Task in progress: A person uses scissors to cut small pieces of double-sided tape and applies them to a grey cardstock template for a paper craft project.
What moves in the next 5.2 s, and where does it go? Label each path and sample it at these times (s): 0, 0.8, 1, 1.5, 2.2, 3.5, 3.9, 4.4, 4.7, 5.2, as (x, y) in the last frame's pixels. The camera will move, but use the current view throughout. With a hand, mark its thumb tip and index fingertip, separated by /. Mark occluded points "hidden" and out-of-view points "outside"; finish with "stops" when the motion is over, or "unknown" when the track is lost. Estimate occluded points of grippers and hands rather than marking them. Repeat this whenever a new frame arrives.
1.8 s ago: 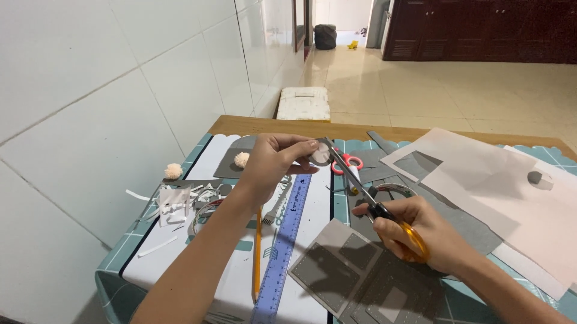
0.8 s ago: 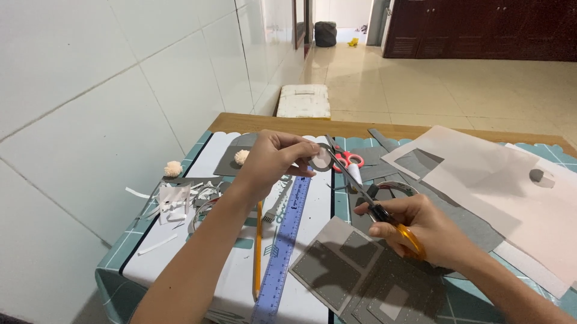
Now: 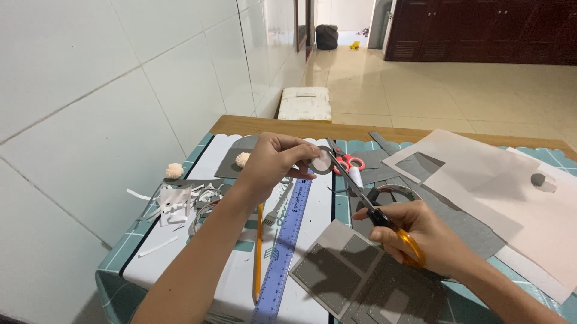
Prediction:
orange-and-black-handled scissors: (372, 211) (374, 212) (373, 213) (374, 211) (373, 213) (371, 216) (371, 220) stops
small grey cardstock ring with translucent center: (322, 160) (317, 162) (315, 162) (320, 162) (319, 165) (317, 168) (314, 172) (313, 172) (314, 174) (313, 177)
left hand: (320, 149)/(325, 156) (317, 149)/(322, 156) (317, 150)/(322, 156) (318, 152)/(324, 157) (317, 154)/(321, 161) (318, 156)/(321, 165) (315, 159)/(318, 167) (315, 160)/(318, 166) (314, 163)/(317, 169) (316, 167)/(319, 173)
right hand: (367, 230)/(352, 227) (368, 231)/(352, 225) (371, 229)/(351, 225) (369, 229)/(352, 225) (367, 235)/(351, 225) (364, 240)/(350, 227) (366, 240)/(348, 229) (364, 242)/(349, 232) stops

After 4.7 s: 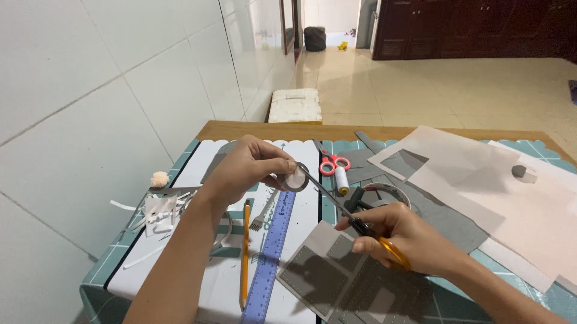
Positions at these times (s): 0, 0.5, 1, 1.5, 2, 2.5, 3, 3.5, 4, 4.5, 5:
orange-and-black-handled scissors: (353, 221) (354, 223) (359, 207) (358, 205) (357, 205) (358, 207) (357, 209) (357, 209) (364, 204) stops
small grey cardstock ring with translucent center: (296, 177) (295, 181) (314, 158) (328, 173) (329, 173) (329, 177) (326, 180) (323, 182) (333, 169) (331, 170) (331, 173)
left hand: (296, 167)/(298, 172) (297, 170)/(301, 176) (307, 152)/(313, 148) (323, 166)/(329, 168) (324, 163)/(333, 167) (326, 168)/(332, 171) (326, 168)/(329, 175) (326, 168)/(328, 176) (326, 163)/(334, 164) stops
right hand: (349, 243)/(333, 232) (349, 247)/(334, 234) (355, 223)/(341, 224) (355, 220)/(342, 223) (353, 222)/(343, 221) (350, 226)/(345, 224) (349, 230)/(346, 230) (349, 230)/(347, 230) (355, 217)/(347, 220) stops

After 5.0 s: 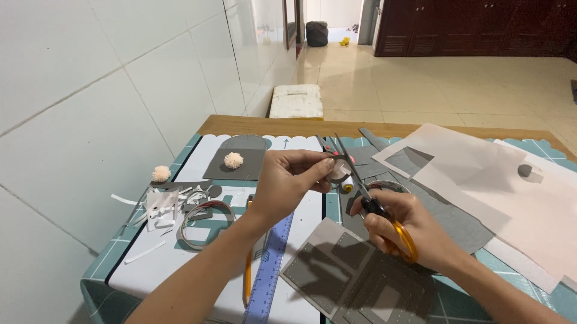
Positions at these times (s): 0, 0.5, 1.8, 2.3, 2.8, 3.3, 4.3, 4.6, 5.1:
orange-and-black-handled scissors: (370, 202) (369, 202) (366, 203) (367, 203) (369, 202) (366, 202) (365, 200) (370, 198) (375, 186)
small grey cardstock ring with translucent center: (338, 169) (336, 168) (336, 173) (336, 173) (339, 173) (330, 154) (344, 173) (352, 169) (358, 158)
left hand: (333, 162)/(338, 161) (332, 160)/(337, 159) (334, 165)/(337, 163) (334, 164)/(336, 162) (336, 168)/(338, 165) (327, 153)/(331, 151) (336, 165)/(337, 156) (340, 179)/(348, 165) (330, 172)/(335, 167)
right hand: (362, 216)/(353, 221) (362, 216)/(353, 222) (359, 216)/(353, 222) (361, 215)/(351, 223) (362, 212)/(352, 222) (359, 216)/(350, 223) (357, 211)/(347, 219) (364, 204)/(351, 224) (376, 194)/(352, 206)

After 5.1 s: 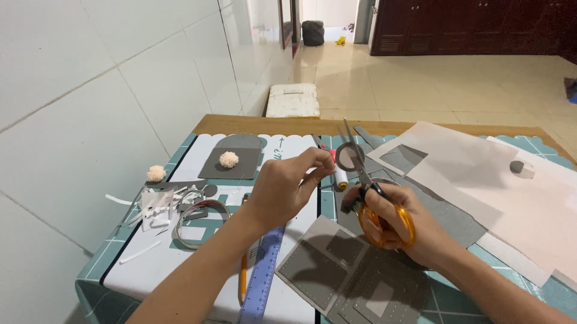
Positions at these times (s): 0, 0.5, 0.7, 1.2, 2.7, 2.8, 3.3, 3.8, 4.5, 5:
orange-and-black-handled scissors: (367, 184) (358, 197) (358, 195) (358, 196) (370, 191) (373, 186) (410, 162) (404, 163) (387, 170) (391, 168)
small grey cardstock ring with translucent center: (350, 157) (340, 169) (340, 168) (334, 168) (355, 211) (356, 209) (366, 190) (364, 190) (351, 202) (354, 201)
left hand: (323, 171)/(327, 165) (329, 172)/(332, 166) (327, 171)/(330, 169) (323, 168)/(326, 166) (352, 213)/(354, 222) (352, 210)/(353, 219) (341, 189)/(349, 191) (223, 172)/(220, 169) (346, 200)/(355, 175) (348, 203)/(353, 181)
right hand: (368, 192)/(345, 204) (354, 206)/(340, 219) (356, 202)/(341, 217) (356, 201)/(334, 215) (351, 222)/(347, 197) (352, 217)/(351, 195) (372, 186)/(380, 169) (367, 186)/(375, 167) (362, 199)/(364, 175) (363, 198)/(366, 175)

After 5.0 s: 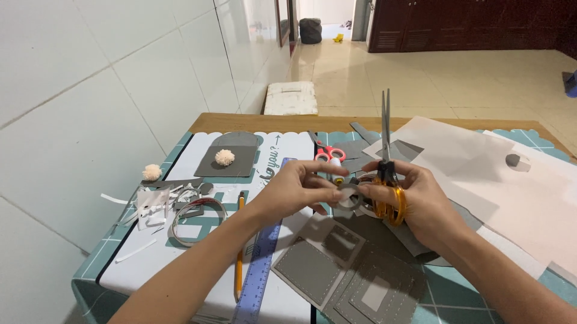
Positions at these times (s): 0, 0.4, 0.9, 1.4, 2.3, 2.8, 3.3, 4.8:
orange-and-black-handled scissors: (386, 164) (385, 164) (385, 164) (399, 159) (384, 176) (376, 181) (379, 176) (384, 195)
small grey cardstock ring with translucent center: (349, 197) (344, 178) (349, 190) (342, 164) (357, 210) (354, 222) (356, 214) (350, 191)
left hand: (342, 199)/(348, 177) (340, 185)/(342, 178) (349, 198)/(356, 179) (337, 176)/(339, 164) (345, 223)/(365, 188) (341, 226)/(355, 203) (349, 218)/(361, 195) (343, 197)/(350, 178)
right hand: (358, 193)/(361, 171) (356, 192)/(360, 171) (357, 190)/(357, 171) (357, 181)/(362, 163) (358, 218)/(356, 193) (360, 223)/(359, 204) (360, 213)/(358, 193) (359, 190)/(360, 165)

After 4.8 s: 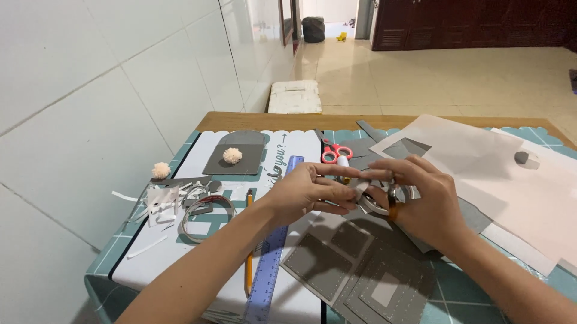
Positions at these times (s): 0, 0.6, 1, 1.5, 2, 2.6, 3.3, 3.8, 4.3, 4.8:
orange-and-black-handled scissors: (394, 192) (376, 190) (364, 194) (362, 192) (361, 190) (358, 190) stops
small grey cardstock ring with translucent center: (360, 188) (332, 144) (336, 144) (345, 151) stops
left hand: (353, 194)/(360, 175) (324, 150)/(330, 141) (331, 154)/(333, 142) (334, 160)/(336, 148) (339, 159)/(331, 149) (327, 158)/(291, 152) (328, 158)/(293, 153) (331, 158)/(291, 155) (334, 159)/(292, 157) (332, 162)/(296, 162)
right hand: (369, 187)/(371, 162) (359, 202)/(353, 179) (349, 212)/(344, 182) (348, 208)/(338, 180) (348, 206)/(338, 175) (344, 207)/(336, 188) (348, 205)/(334, 184) (343, 206)/(333, 185) (347, 204)/(334, 178) (346, 203)/(337, 176)

